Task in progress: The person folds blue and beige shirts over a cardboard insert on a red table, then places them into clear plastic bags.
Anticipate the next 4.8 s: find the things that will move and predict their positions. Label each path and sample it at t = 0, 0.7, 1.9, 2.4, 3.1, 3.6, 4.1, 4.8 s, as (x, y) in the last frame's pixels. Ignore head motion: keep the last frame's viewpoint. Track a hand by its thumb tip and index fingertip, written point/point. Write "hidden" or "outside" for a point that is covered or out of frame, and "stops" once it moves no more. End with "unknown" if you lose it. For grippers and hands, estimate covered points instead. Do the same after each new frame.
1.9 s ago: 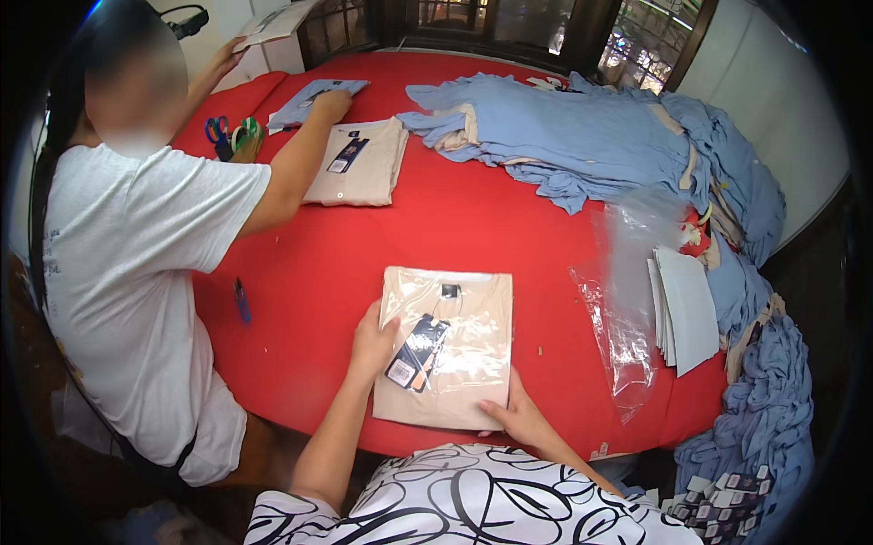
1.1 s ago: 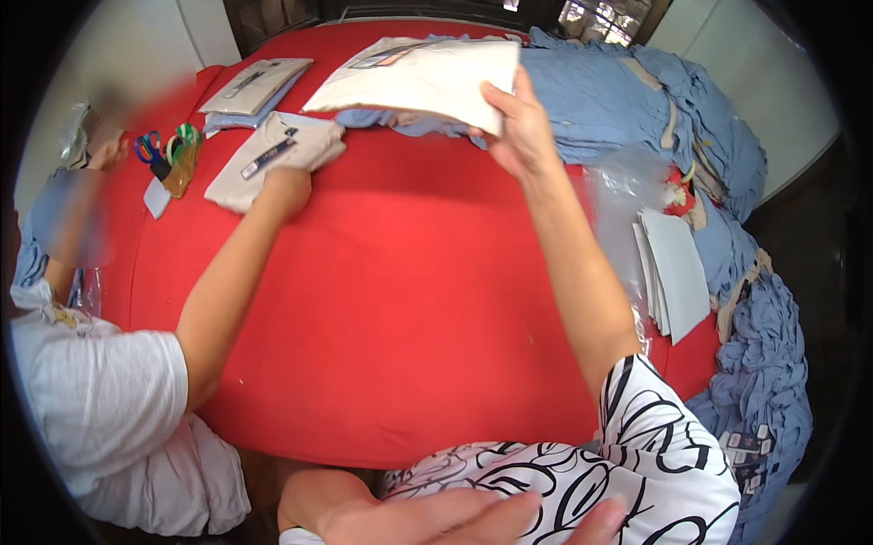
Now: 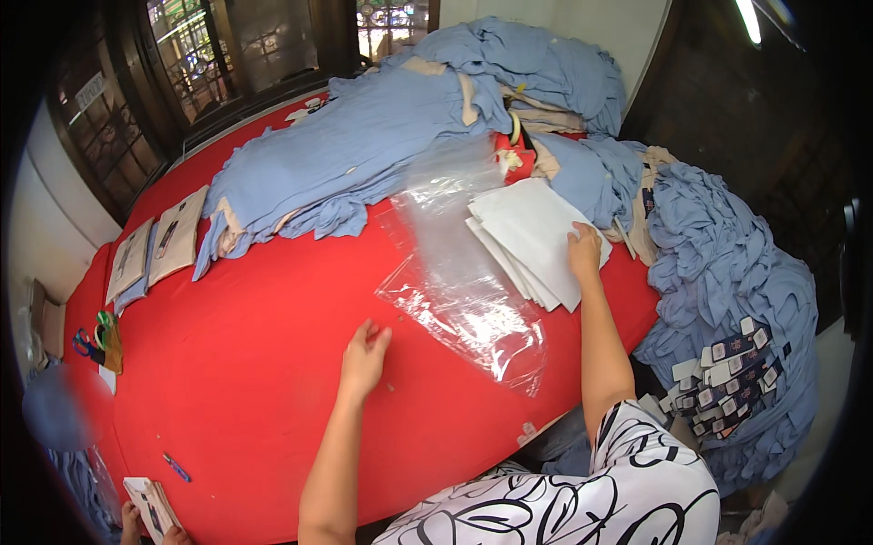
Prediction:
stack of white cardboard sheets: (537, 241) (518, 256) (434, 303) stops
stack of clear plastic bags: (457, 266) (447, 259) (363, 279) (361, 294) stops
small white note card: hidden hidden (453, 178) (455, 177) (435, 296) (302, 375) (164, 448) (82, 336)
left hand: (385, 330)/(368, 322) (423, 253)/(410, 240) (328, 316)/(304, 300) (311, 306)/(287, 293) (434, 318)/(407, 292) (323, 395)/(299, 375) (188, 463)/(167, 455) (91, 350)/(90, 350)
right hand: (570, 233)/(576, 223) (554, 244)/(562, 238) (458, 196)/(460, 186) (471, 189)/(465, 184) (470, 324)/(461, 313) (355, 390)/(337, 382) (276, 446)/(262, 437) (273, 439)/(259, 430)

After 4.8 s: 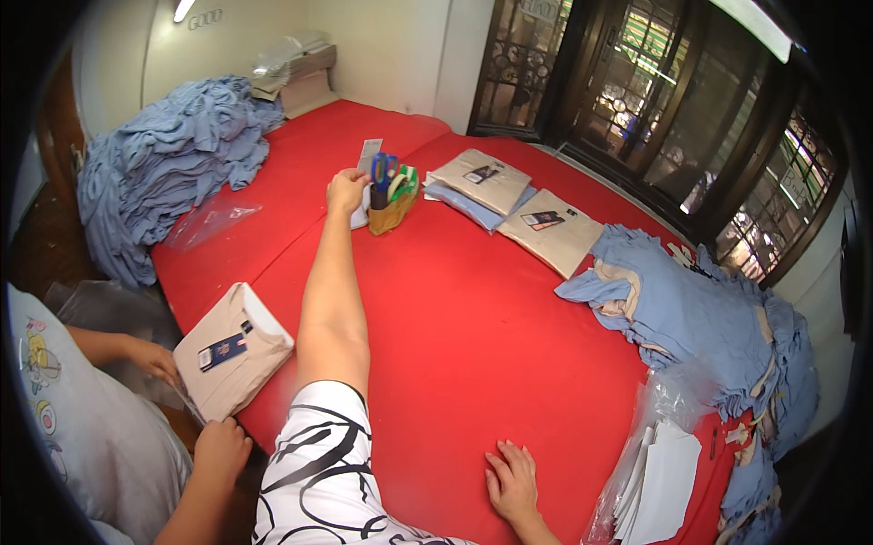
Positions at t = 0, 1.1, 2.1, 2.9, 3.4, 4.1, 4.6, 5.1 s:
small white note card: (370, 157) (528, 418) (510, 415) stops
yellow pencil: hidden (518, 444) (568, 455) (566, 444) (560, 448) (559, 452) (506, 407) (344, 235)
left hand: (366, 177)/(362, 174) (510, 417)/(510, 413) (502, 439)/(503, 412) (499, 443)/(504, 410) (497, 441)/(503, 410) (500, 442)/(503, 410) (516, 429)/(510, 403) (344, 249)/(336, 243)
right hand: (489, 472)/(490, 456) (506, 452)/(513, 456) (523, 416)/(517, 426) (519, 416)/(516, 429) (515, 422)/(515, 433) (522, 420)/(521, 430) (515, 427)/(523, 424) (516, 424)/(531, 406)

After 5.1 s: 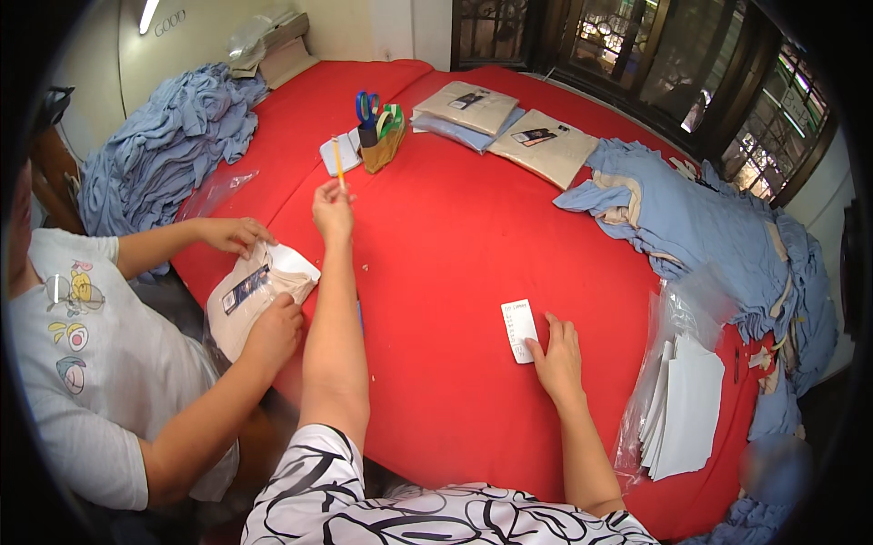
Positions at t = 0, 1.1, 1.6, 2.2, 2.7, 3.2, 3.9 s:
small white note card: (520, 331) (562, 338) (737, 417) (739, 390) (742, 392) (742, 385) (752, 391)
yellow pencil: (338, 168) (355, 122) (376, 122) stops
left hand: (344, 186)/(336, 183) (368, 135)/(354, 113) (565, 203)/(566, 174) (762, 372)/(770, 354) (763, 362)/(765, 355) (760, 361)/(763, 353) (638, 369)/(615, 354)
right hand: (531, 341)/(545, 321) (557, 351)/(568, 334) (734, 421)/(743, 413) (738, 391)/(746, 386) (744, 393)/(746, 389) (746, 380)/(757, 376) (687, 415)/(700, 408)

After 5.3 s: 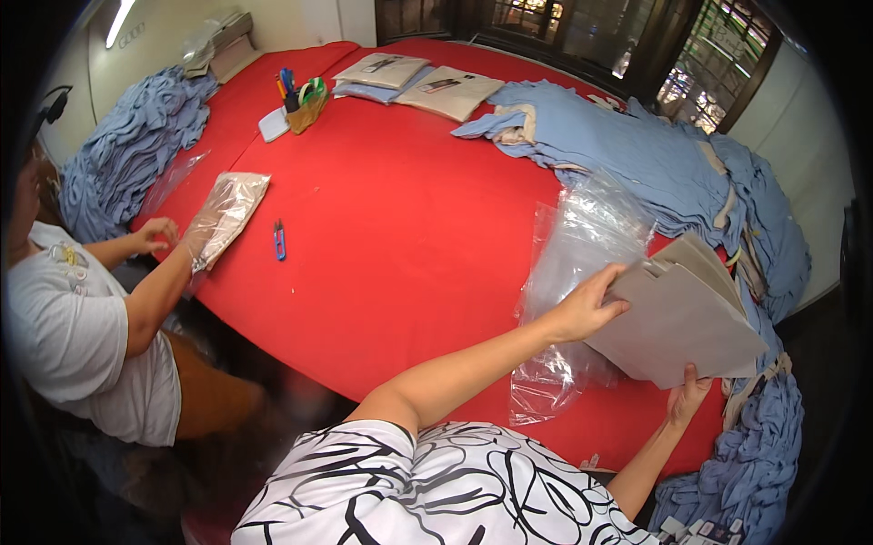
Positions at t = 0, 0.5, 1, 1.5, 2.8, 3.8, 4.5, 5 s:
stack of white cardboard sheets: (678, 316) (624, 360) (681, 349) (672, 354) stops
stack of clear plastic bags: (576, 293) (576, 293) (576, 293) (582, 306) (532, 303) (202, 197) (204, 154) (211, 146)
left hand: (628, 320)/(629, 269) (580, 331)/(577, 288) (590, 279)/(571, 261) (548, 298)/(536, 290) (506, 299)/(487, 258) (166, 183)/(167, 177) (181, 141)/(178, 134) (187, 121)/(169, 128)
right hand: (687, 365)/(709, 344) (637, 368)/(648, 350) (694, 394)/(697, 385) (634, 319)/(650, 310) (568, 322)/(571, 316) (466, 287)/(465, 275) (511, 287)/(510, 290) (502, 262)/(502, 262)

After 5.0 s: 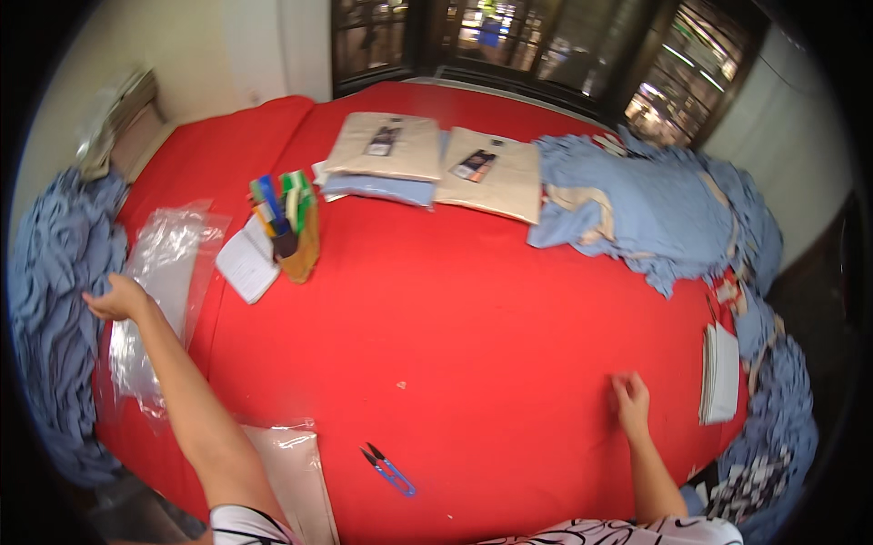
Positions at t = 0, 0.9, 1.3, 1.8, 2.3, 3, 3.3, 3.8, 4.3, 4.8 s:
light blue shirt: (648, 204) (582, 310) (555, 459) (570, 476) outside (600, 340) (582, 368) (608, 401) (599, 394) (599, 394)
left hand: (102, 279)/(81, 296) (566, 416)/(573, 398) (516, 483)/(512, 459) (514, 514)/(498, 510) outside (605, 439)/(596, 435) (496, 506)/(477, 510) outside/(515, 542) (525, 462)/(515, 441) (537, 372)/(528, 346)
right hand: (617, 376)/(616, 376) (640, 390)/(639, 379) (655, 451)/(653, 440) (556, 496)/(552, 476) (779, 457)/(776, 456) (666, 414)/(669, 403) (696, 439)/(696, 435) (680, 434)/(681, 422) (692, 400)/(696, 386) (665, 336)/(672, 316)

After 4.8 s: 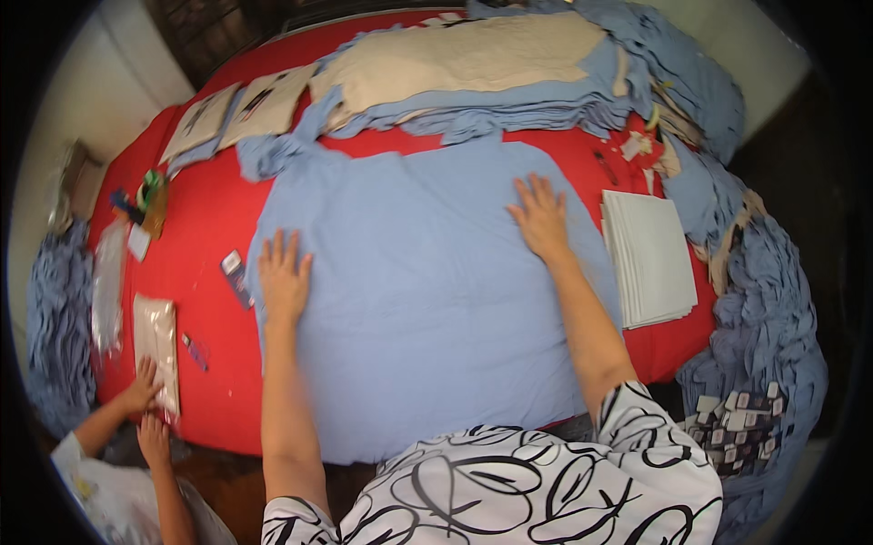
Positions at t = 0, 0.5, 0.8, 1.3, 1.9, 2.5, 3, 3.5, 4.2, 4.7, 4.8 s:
light blue shirt: (430, 293) (430, 293) (430, 293) (430, 293) (430, 293) (414, 282) (417, 316) (422, 326) (444, 327) (421, 340) (420, 342)
single cardboard insert: hidden hidden (591, 260) (293, 312) (294, 316) (253, 325) stops
left hand: (300, 263)/(285, 240) (257, 275)/(246, 258) (235, 287)/(221, 273) (268, 357)/(259, 351) (269, 343)/(254, 327) (338, 324)/(300, 302) (313, 347)/(277, 318) (298, 348)/(288, 312) (306, 337)/(290, 305) (295, 339)/(295, 322) (297, 337)/(297, 324)
right hand: (514, 208)/(522, 181) (622, 256)/(651, 237) (617, 253)/(613, 243) (310, 248)/(305, 240) (306, 251)/(297, 246) (306, 195)/(306, 189) (286, 313)/(275, 290) (394, 218)/(369, 211) (572, 227)/(577, 205) (393, 271)/(390, 252) (338, 304)/(339, 285)

